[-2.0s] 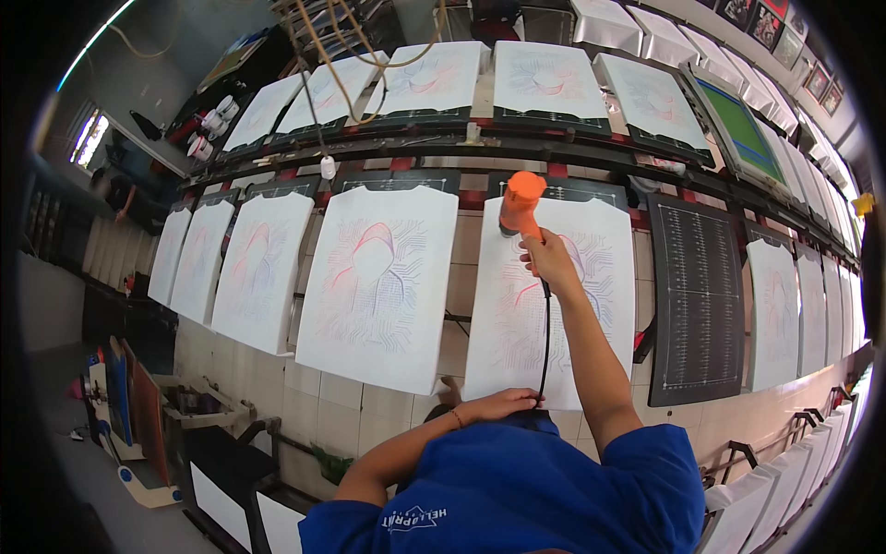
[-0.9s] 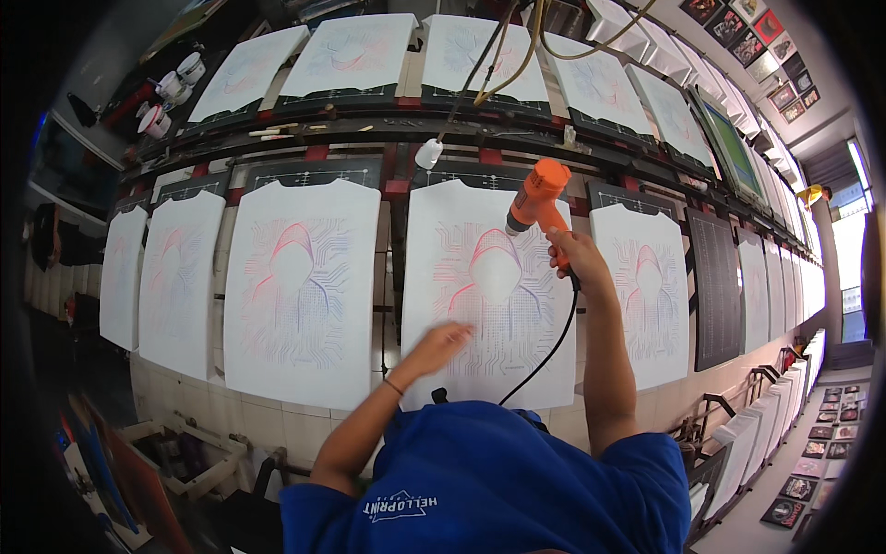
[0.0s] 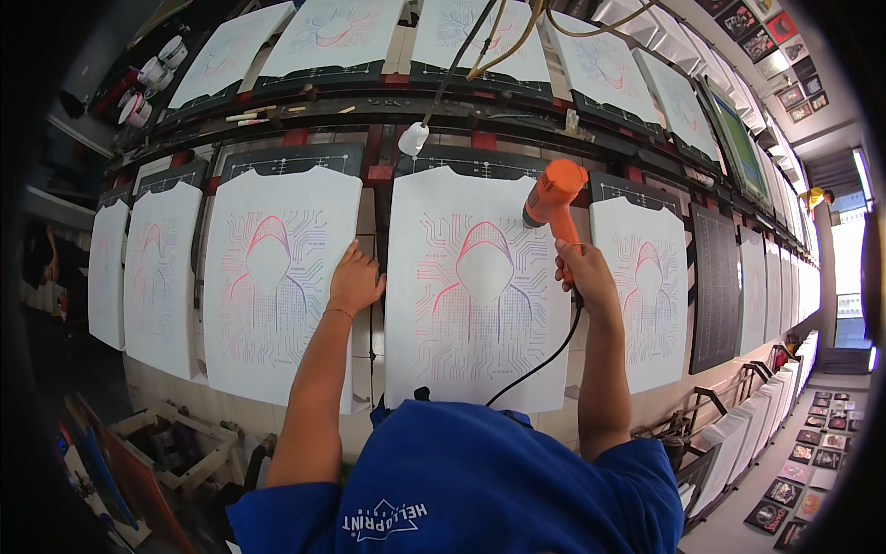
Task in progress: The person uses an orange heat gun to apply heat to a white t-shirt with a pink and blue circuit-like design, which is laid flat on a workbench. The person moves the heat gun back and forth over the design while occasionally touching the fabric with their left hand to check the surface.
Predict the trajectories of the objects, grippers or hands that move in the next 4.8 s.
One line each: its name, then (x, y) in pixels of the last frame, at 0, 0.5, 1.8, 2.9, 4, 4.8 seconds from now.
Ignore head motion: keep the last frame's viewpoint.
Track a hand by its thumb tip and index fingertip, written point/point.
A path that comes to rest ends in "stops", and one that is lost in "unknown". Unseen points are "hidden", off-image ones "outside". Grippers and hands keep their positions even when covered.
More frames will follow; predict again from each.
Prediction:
orange heat gun: (555, 195) (560, 203) (556, 225) (542, 243) (511, 201) (478, 223)
right hand: (558, 242)/(558, 255) (568, 250)/(568, 264) (569, 276)/(566, 287) (552, 300)/(554, 310) (526, 256)/(528, 266) (508, 271)/(514, 284)

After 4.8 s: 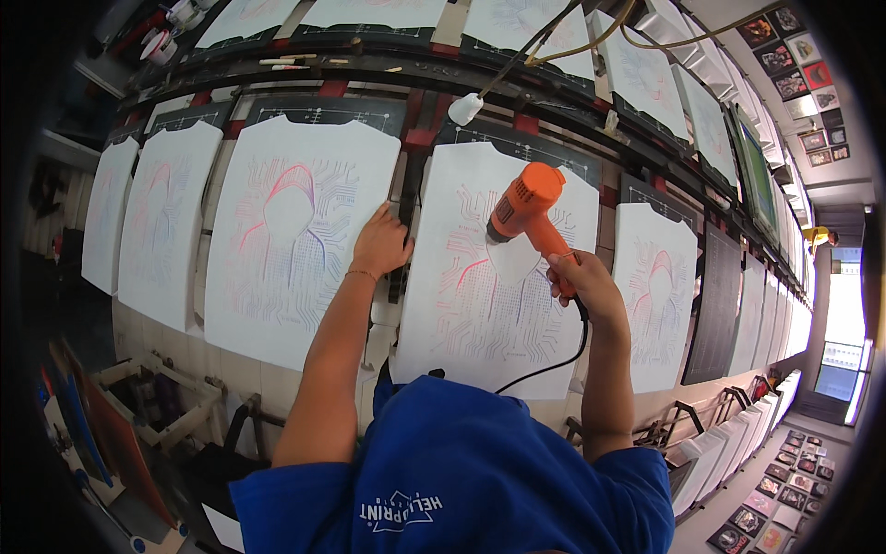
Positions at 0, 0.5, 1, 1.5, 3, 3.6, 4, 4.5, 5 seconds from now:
orange heat gun: (527, 202) (535, 162) (515, 164) (526, 207) (482, 157) (517, 159) (498, 196) (481, 206) (477, 219)
left hand: (410, 240)/(396, 238) (413, 240)/(401, 239) (410, 237)/(401, 240) (411, 238)/(401, 241) (415, 233)/(410, 218) stops
right hand: (551, 255)/(552, 268) (542, 210)/(542, 226) (528, 214)/(529, 230) (533, 269)/(536, 278) (495, 215)/(500, 227) (518, 213)/(521, 228) (506, 261)/(510, 271) (500, 268)/(502, 281) (493, 284)/(495, 291)

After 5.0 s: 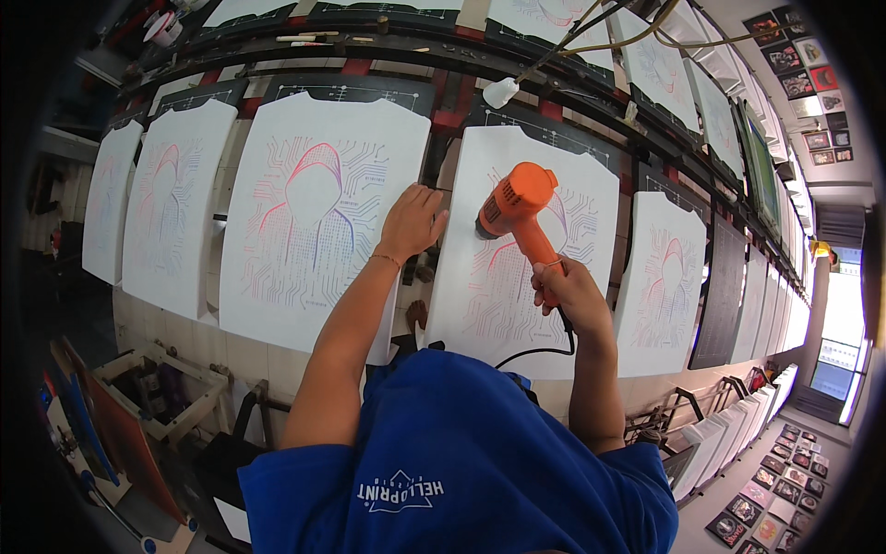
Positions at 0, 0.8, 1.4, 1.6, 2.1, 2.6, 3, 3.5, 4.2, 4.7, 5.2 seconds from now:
orange heat gun: (518, 202) (523, 224) (551, 230) (553, 221) (581, 176) (603, 194) (555, 218) (568, 245) (561, 266) (565, 283) (546, 294)
left hand: (443, 212)/(439, 196) (443, 213)/(437, 195) (440, 229)/(432, 207) (437, 236)/(430, 213) (436, 240)/(428, 217) (435, 245)/(426, 220) (436, 243)/(428, 219) stops
right hand: (535, 266)/(534, 273) (537, 291)/(535, 298) (552, 293)/(550, 300) (564, 278)/(557, 285) (581, 224)/(575, 237) (602, 241)/(594, 254) (569, 274)/(564, 287) (568, 305)/(563, 313) (560, 326)/(557, 331) (566, 343)/(560, 345) (556, 357)/(550, 359)

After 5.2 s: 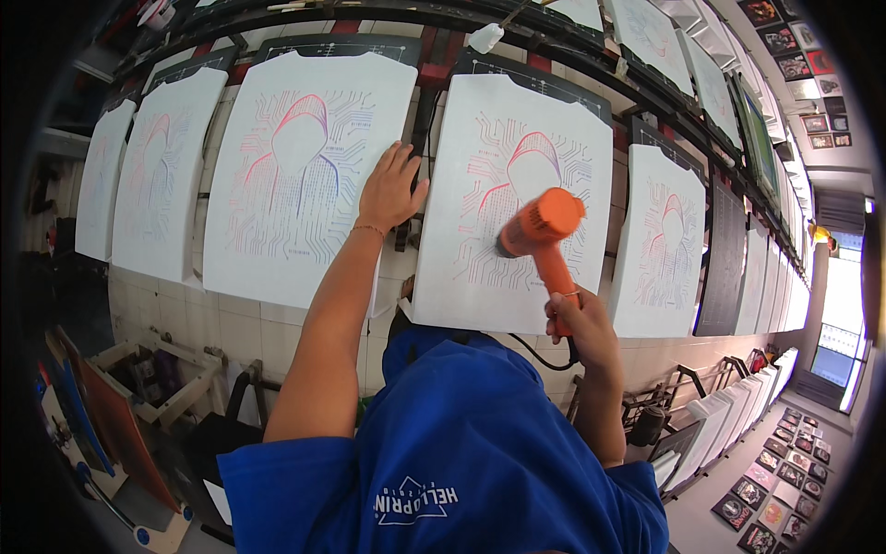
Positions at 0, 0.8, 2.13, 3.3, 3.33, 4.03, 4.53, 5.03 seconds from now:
orange heat gun: (541, 226) (499, 216) (534, 249) (557, 233) (557, 227) (576, 201) (572, 247) (584, 219)
left hand: (423, 180)/(415, 159) (424, 180)/(416, 158) (422, 179)/(416, 158) (421, 180)/(416, 156) (421, 180)/(416, 156) (491, 206)/(485, 171) (490, 208)/(487, 171) (487, 263)/(491, 226)
right hand: (555, 295)/(549, 301) (518, 289)/(517, 291) (551, 317)/(547, 318) (565, 300)/(556, 307) (565, 292)/(557, 300) (581, 262)/(571, 273) (578, 310)/(567, 317) (585, 283)/(574, 289)

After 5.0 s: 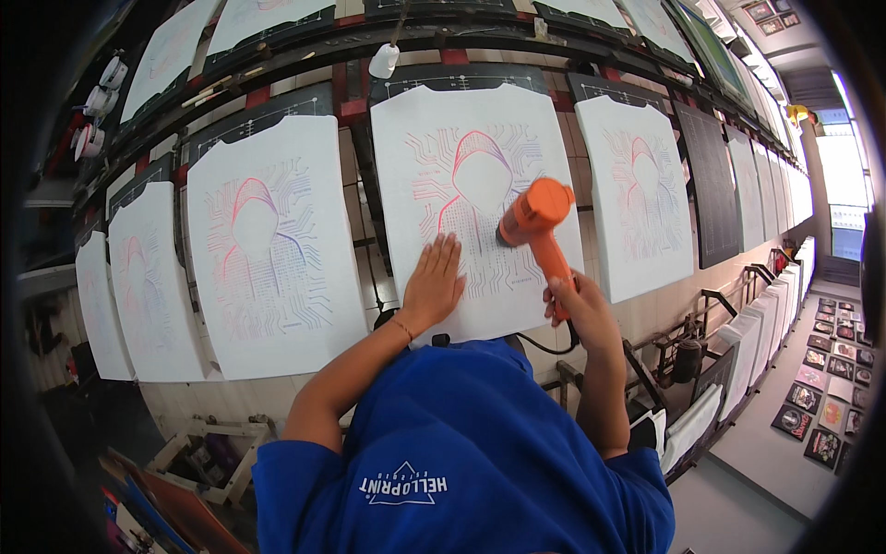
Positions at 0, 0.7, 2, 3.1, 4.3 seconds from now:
orange heat gun: (536, 213) (547, 211) (529, 117) (422, 99) (402, 377)
white power socket with cord: (383, 61) (383, 61) (383, 61) (365, 96) (65, 355)
left hand: (463, 277)/(455, 241) (450, 180)/(436, 149) (455, 243)/(447, 208) (357, 125)/(355, 111) (115, 412)/(119, 403)
right hand: (553, 279)/(547, 284) (564, 274)/(558, 282) (545, 167)/(539, 185) (429, 153)/(431, 166) (401, 442)/(404, 410)

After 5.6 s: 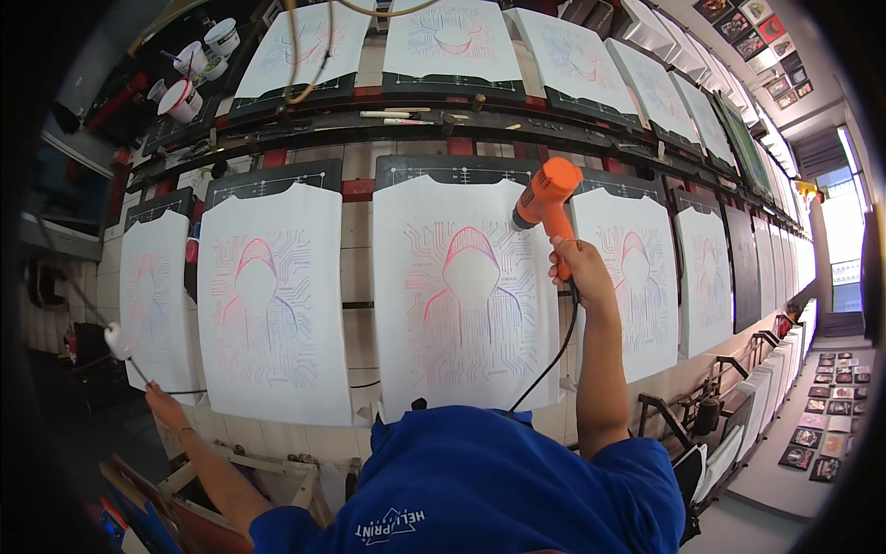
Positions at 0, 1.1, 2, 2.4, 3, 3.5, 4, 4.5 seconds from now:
orange heat gun: (547, 195) (532, 193) (524, 230) (535, 238) (509, 197) (486, 193) (490, 203) (511, 228)
white power socket with cord: (118, 341) (218, 249) stops
left hand: (154, 382)/(152, 381) (353, 306)/(351, 290) (371, 293)/(364, 288) (371, 292)/(363, 289) stops
right hand: (556, 237)/(553, 249) (545, 235)/(545, 247) (547, 278)/(549, 287) (559, 286)/(559, 295) (529, 244)/(528, 254) (506, 239)/(505, 250) (505, 252)/(507, 265) (527, 275)/(528, 287)

